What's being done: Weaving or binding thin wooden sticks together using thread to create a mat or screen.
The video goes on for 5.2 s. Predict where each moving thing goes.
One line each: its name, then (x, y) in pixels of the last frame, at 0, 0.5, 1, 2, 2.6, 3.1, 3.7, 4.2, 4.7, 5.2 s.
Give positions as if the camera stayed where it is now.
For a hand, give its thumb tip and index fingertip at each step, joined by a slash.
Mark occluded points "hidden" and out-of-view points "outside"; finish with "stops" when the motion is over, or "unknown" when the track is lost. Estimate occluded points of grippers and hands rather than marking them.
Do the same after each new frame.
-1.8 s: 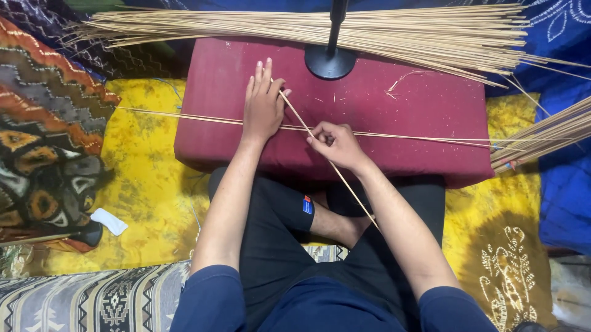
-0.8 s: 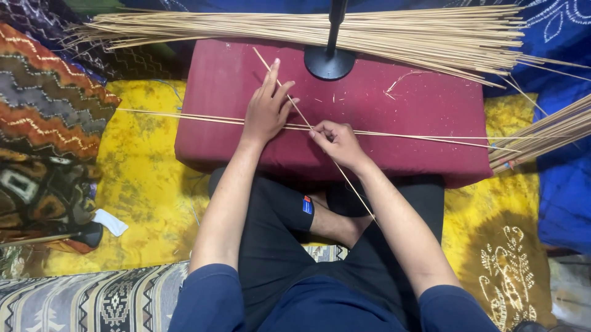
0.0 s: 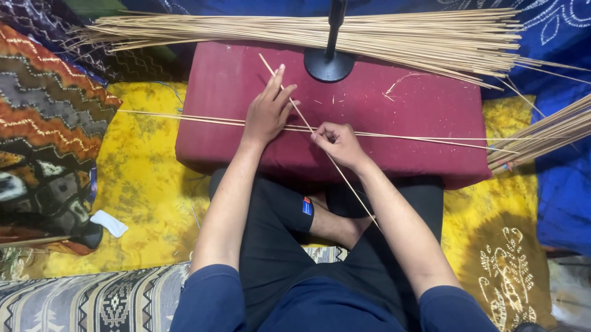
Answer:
left hand: (299, 102)/(296, 86) (304, 112)/(299, 92) (295, 101)/(297, 94) (298, 107)/(302, 89) (301, 109)/(302, 84) (295, 91)/(267, 61) (294, 105)/(296, 99) (294, 105)/(295, 101) (296, 104)/(297, 104) (295, 104)/(298, 107)

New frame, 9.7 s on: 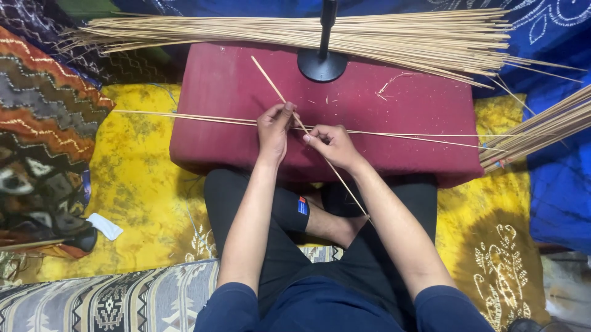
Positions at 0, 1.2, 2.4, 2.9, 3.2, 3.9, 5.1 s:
left hand: (291, 103)/(294, 106) (303, 117)/(299, 97) (301, 111)/(301, 109) stops

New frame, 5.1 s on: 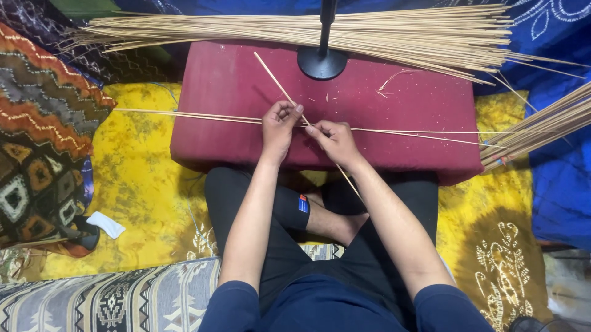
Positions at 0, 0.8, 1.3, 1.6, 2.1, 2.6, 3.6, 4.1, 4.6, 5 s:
left hand: (301, 107)/(296, 106) (299, 105)/(297, 104) (298, 104)/(298, 104) (297, 104)/(299, 102) (293, 101)/(298, 104) (295, 105)/(300, 103) (303, 107)/(305, 111) (303, 107)/(307, 119) (301, 107)/(304, 120) (300, 108)/(302, 106)

